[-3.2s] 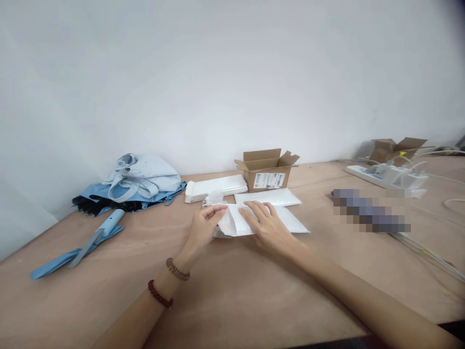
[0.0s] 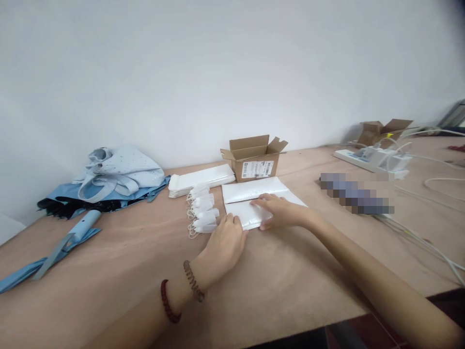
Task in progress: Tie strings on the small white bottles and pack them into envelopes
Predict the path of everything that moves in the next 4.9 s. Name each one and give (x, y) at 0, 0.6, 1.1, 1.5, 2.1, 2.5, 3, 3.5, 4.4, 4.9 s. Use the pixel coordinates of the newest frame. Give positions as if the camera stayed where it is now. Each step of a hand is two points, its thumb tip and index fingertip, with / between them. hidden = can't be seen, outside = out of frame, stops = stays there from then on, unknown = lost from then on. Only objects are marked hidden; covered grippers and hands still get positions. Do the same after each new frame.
white bubble envelope: (264, 211) (261, 208) (256, 216) stops
white bubble envelope: (202, 177) (202, 177) (202, 177) (202, 174) (195, 168) (183, 174) (243, 199) (247, 209) (256, 206) (258, 204)
left hand: (245, 229)/(242, 228) (246, 221)/(242, 222) (181, 186)/(184, 185) (181, 186)/(185, 187) (167, 172)/(169, 171) (156, 187)/(159, 181) (214, 219)/(221, 211) (217, 213)/(220, 207) (181, 199)/(184, 200) (184, 203)/(187, 195)
right hand: (261, 225)/(251, 205) (254, 216)/(254, 198) (248, 216)/(247, 205) (248, 216)/(248, 206) (248, 216)/(247, 204) (240, 210)/(236, 191) (253, 203)/(239, 191) (242, 222)/(224, 200) (241, 217)/(230, 197) (244, 209)/(238, 191)

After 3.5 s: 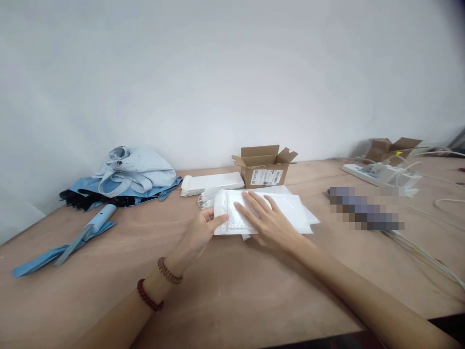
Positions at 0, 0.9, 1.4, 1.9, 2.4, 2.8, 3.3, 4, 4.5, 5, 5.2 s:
white bubble envelope: (262, 213) (268, 212) (270, 210) (267, 209) (270, 208) (271, 210) (274, 209) (275, 210) (276, 208) (277, 206) (280, 208)
small white bottle with string: hidden (211, 193) (211, 193) (211, 193) (210, 193) (216, 203) (213, 195) stops
left hand: (232, 215)/(233, 210) (194, 200)/(196, 200) (195, 204)/(199, 196) (194, 205)/(201, 198) (194, 196)/(196, 192) (212, 202)/(215, 197) (198, 203)/(207, 200) (195, 194)/(197, 193) unknown
right hand: (253, 226)/(237, 204) (252, 221)/(243, 201) (255, 214)/(250, 196) (253, 214)/(251, 198) (253, 214)/(252, 198) (253, 215)/(252, 198) (256, 211)/(253, 195) (257, 212)/(253, 197) (258, 210)/(255, 195) stops

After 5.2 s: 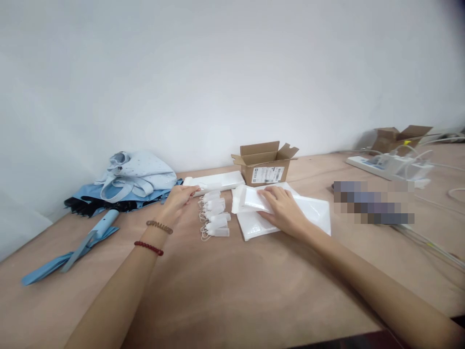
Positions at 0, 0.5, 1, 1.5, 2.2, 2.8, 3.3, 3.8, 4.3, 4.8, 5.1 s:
white bubble envelope: (280, 207) (275, 208) (278, 207) (278, 207) (279, 207) (279, 207) (282, 204) (280, 207) (280, 208) (273, 209) (269, 211)
small white bottle with string: (211, 194) (211, 196) (210, 196) (211, 196) (211, 196) (218, 204) (232, 204) (234, 204) hidden hidden hidden
left hand: (201, 187)/(200, 192) (237, 203)/(238, 208) (197, 196)/(198, 198) (199, 199)/(202, 197) (201, 193)/(201, 193) (222, 194)/(222, 192) (227, 201)/(227, 200) (230, 196)/(232, 195) (240, 201)/(247, 199) (237, 213)/(237, 208) (238, 215)/(239, 213)
right hand: (260, 209)/(258, 195) (257, 213)/(253, 197) (259, 211)/(256, 194) (259, 211)/(256, 195) (260, 209)/(256, 195) (260, 209)/(256, 193) (261, 206)/(259, 191) (260, 209)/(256, 193) (258, 211)/(253, 194) (254, 219)/(248, 199) (252, 218)/(244, 203)

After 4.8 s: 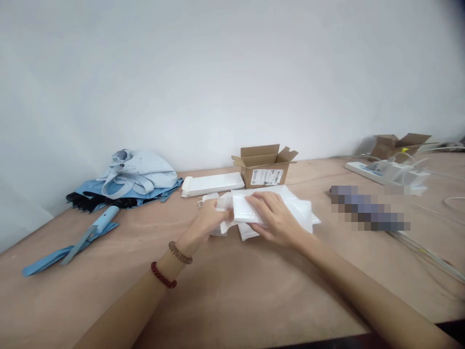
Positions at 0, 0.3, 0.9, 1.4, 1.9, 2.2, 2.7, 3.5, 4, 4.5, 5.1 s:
white bubble envelope: (270, 210) (265, 213) (262, 211) (270, 212) (266, 187) (261, 191) (264, 194) (262, 190) stops
white bubble envelope: (212, 182) (212, 182) (212, 182) (212, 182) (212, 182) (212, 182) (212, 182) (212, 182) (219, 178) (216, 177) (217, 174)
left hand: (235, 213)/(235, 209) (236, 216)/(237, 213) (234, 205)/(236, 210) (235, 212)/(243, 206) (238, 187)/(238, 194) (242, 189)/(236, 190) (240, 194)/(236, 190) (216, 188)/(217, 187) (210, 179)/(213, 179) (213, 185)/(212, 183) (207, 183)/(209, 187)
right hand: (251, 220)/(246, 200) (249, 219)/(242, 204) (260, 210)/(244, 202) (264, 210)/(245, 205) (268, 194)/(265, 177) (268, 198)/(263, 189) (279, 200)/(262, 196) (277, 202)/(259, 195) (276, 202)/(259, 196) (274, 203)/(257, 196) (274, 201)/(258, 192)

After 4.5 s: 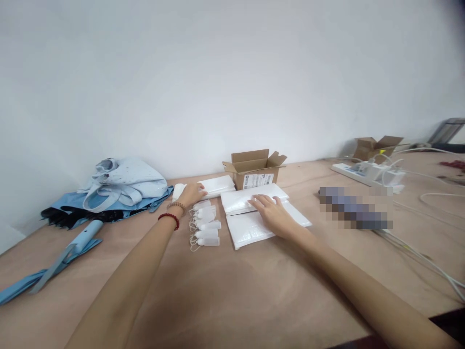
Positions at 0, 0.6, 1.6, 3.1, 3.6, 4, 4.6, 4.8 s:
white bubble envelope: (206, 185) (205, 184) (231, 237) (258, 224) (259, 225) (253, 229) (247, 231) (248, 230)
left hand: (205, 192)/(204, 190) (198, 191)/(200, 194) (203, 213)/(205, 207) (193, 223)/(191, 224) (189, 216)/(188, 217) (193, 211)/(192, 213) (198, 218)/(199, 217) (201, 224)/(200, 225)
right hand: (267, 208)/(250, 202) (266, 206)/(250, 198) (247, 229)/(228, 210) (258, 217)/(252, 199) (258, 218)/(251, 201) (255, 221)/(246, 203) stops

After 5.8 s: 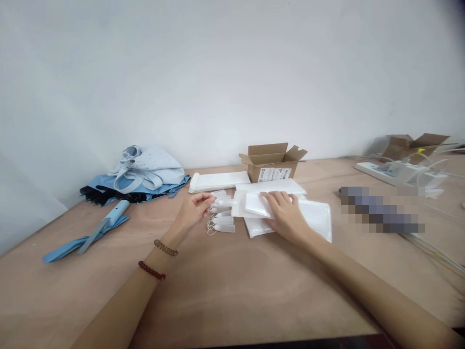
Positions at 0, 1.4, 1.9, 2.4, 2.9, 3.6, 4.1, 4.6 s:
left hand: (217, 199)/(216, 201) (211, 226)/(209, 225) (209, 217)/(207, 219) (231, 212)/(231, 213) (243, 221)/(251, 221) (234, 208)/(234, 198) (246, 216)/(248, 213) (237, 212)/(237, 210)
right hand: (270, 214)/(262, 195) (275, 208)/(268, 192) (273, 209)/(267, 193) (262, 218)/(253, 201) (263, 220)/(249, 206) (260, 215)/(248, 198) (263, 223)/(243, 208) (262, 220)/(247, 210)

